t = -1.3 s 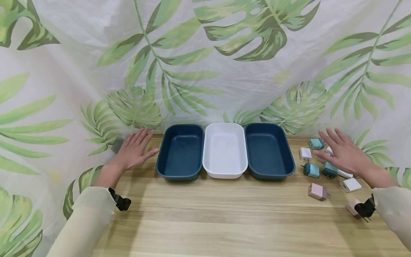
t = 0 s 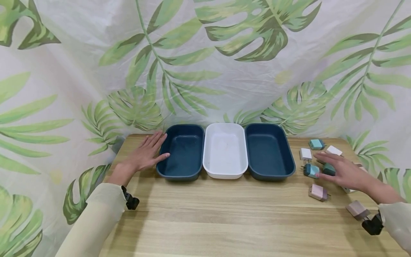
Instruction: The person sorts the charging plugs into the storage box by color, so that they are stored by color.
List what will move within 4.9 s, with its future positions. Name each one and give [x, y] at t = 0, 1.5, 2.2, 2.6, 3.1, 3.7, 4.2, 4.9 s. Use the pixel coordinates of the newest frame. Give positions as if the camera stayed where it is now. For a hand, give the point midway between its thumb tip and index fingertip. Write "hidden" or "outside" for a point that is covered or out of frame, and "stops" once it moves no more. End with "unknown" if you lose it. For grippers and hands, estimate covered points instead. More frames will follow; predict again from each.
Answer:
teal charging plug: [311, 171] [312, 170] [312, 169] [312, 168] [317, 162] [316, 154] [305, 150] [286, 147]
right hand: [306, 166] [301, 170] [301, 170] [301, 168] [307, 161] [305, 155] [293, 151] [274, 148]

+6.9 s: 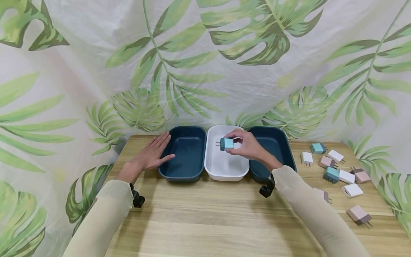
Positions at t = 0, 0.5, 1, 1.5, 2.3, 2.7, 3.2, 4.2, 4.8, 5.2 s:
teal charging plug: [227, 144] [214, 144] [202, 144] [196, 143] [193, 146] [185, 152] stops
right hand: [218, 145] [205, 145] [194, 145] [188, 143] [184, 145] [184, 144] [185, 142] [190, 148] [199, 152] [208, 155]

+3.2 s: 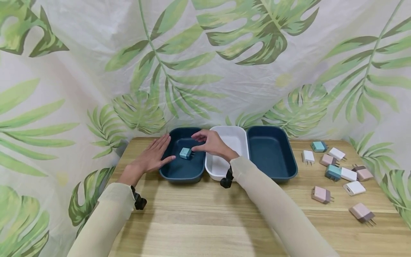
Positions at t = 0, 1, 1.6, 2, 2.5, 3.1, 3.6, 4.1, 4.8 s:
right hand: [185, 143] [190, 148] [199, 153] [208, 156] [217, 157] [229, 158] [239, 157] [252, 157] [267, 157]

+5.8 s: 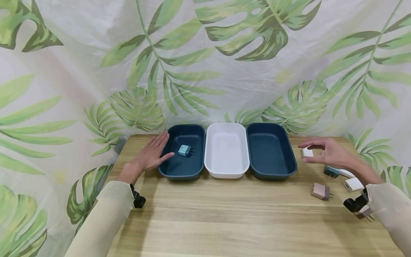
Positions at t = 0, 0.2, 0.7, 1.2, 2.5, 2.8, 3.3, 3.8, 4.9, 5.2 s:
teal charging plug: [332, 171] [332, 171] [332, 171] [332, 171] [332, 170] [331, 170] [330, 171] [324, 172] [321, 164] [320, 159]
right hand: [291, 154] [296, 154] [310, 159] [321, 166] [322, 168] [322, 169] [318, 170] [312, 170] [311, 163] [311, 159]

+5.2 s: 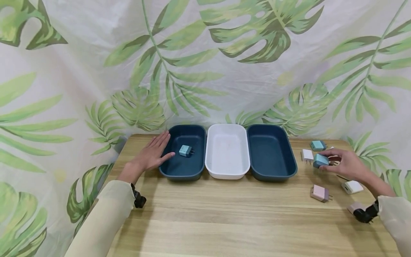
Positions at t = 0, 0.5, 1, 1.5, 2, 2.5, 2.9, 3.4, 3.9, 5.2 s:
teal charging plug: [321, 161] [317, 155] [306, 151] [294, 150] [287, 149] [275, 149] [264, 149] [255, 149] [245, 149] [226, 151]
right hand: [311, 161] [307, 155] [296, 151] [284, 149] [276, 149] [265, 150] [255, 150] [245, 150] [235, 150] [217, 152]

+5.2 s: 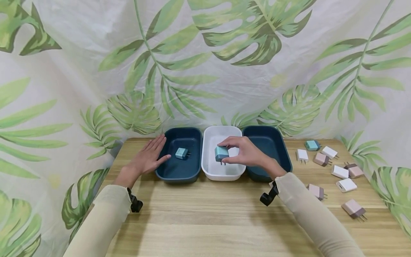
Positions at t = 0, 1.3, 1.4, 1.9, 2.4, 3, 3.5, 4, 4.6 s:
teal charging plug: [222, 153] [202, 154] [201, 154] [195, 155] [190, 154] [187, 154] [189, 155] [192, 157] [192, 157]
right hand: [213, 153] [193, 154] [192, 154] [186, 155] [180, 155] [178, 154] [179, 155] [181, 154] [184, 153]

